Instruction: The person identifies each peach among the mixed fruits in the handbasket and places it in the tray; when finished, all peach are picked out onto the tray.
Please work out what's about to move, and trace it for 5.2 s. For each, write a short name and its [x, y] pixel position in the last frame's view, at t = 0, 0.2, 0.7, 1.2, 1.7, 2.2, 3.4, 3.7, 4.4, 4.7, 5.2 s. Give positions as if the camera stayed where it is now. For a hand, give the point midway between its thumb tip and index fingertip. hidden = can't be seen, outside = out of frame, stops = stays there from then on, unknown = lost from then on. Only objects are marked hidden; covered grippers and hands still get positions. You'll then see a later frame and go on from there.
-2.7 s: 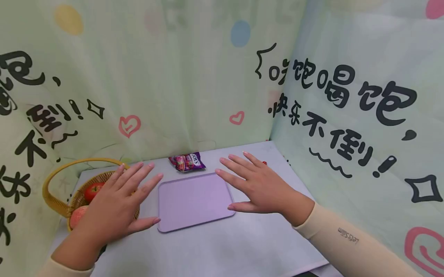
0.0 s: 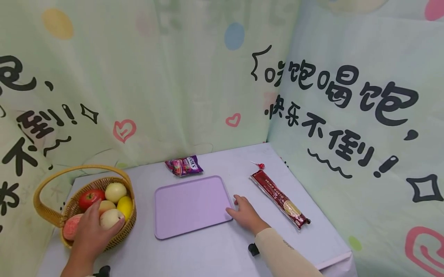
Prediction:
small pale peach: [111, 220] [111, 220] [113, 220] [114, 219] [114, 219] [118, 215] [154, 201] [158, 199] [166, 198] stops
left hand: [121, 207] [122, 209] [127, 211] [128, 214] [128, 214] [131, 210] [165, 196] [169, 194] [177, 194] stops

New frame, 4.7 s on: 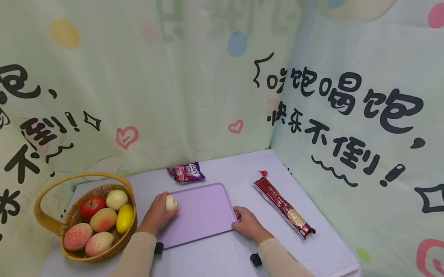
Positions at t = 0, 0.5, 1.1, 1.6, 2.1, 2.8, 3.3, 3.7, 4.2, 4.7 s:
left hand: [181, 199] [181, 200] [180, 199] [182, 197] [184, 198] [171, 203] [144, 205] [128, 210] [119, 217] [118, 219]

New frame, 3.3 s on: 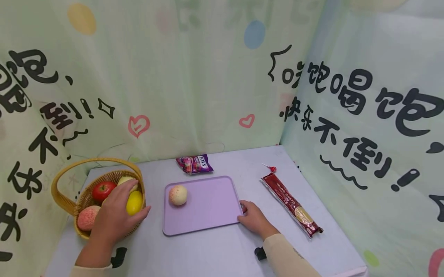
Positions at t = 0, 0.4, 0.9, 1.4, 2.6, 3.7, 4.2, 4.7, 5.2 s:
left hand: [153, 193] [138, 198] [129, 203] [128, 205] [130, 213] [129, 218] [130, 218] [128, 215] [123, 210]

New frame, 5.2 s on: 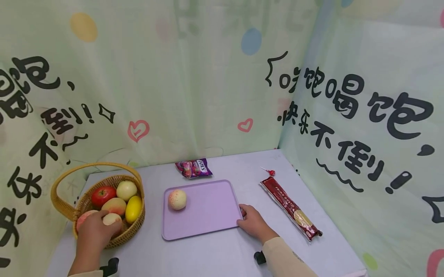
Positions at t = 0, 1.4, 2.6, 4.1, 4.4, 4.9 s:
cream peach with pink tip: [111, 222] [122, 213] [157, 214] [174, 225] stops
left hand: [123, 214] [135, 205] [168, 208] [183, 218] stops

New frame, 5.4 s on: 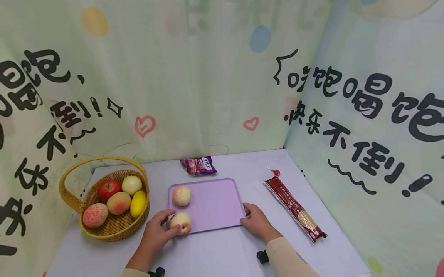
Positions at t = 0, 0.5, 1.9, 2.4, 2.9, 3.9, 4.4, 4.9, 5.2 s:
left hand: [185, 217] [183, 214] [139, 202] [128, 197] [117, 198] [115, 207] [111, 209] stops

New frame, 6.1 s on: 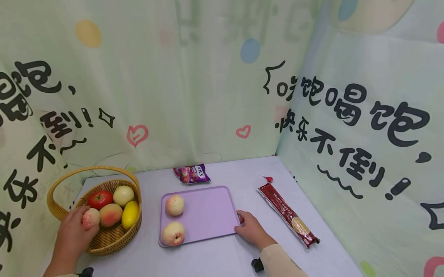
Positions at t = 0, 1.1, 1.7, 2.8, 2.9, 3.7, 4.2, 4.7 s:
pink speckled peach: [90, 219] [116, 210] [137, 205] [174, 204] [177, 204] [201, 209] [213, 206] [218, 203]
left hand: [102, 214] [130, 205] [149, 201] [186, 200] [189, 201] [212, 207] [222, 203] [226, 200]

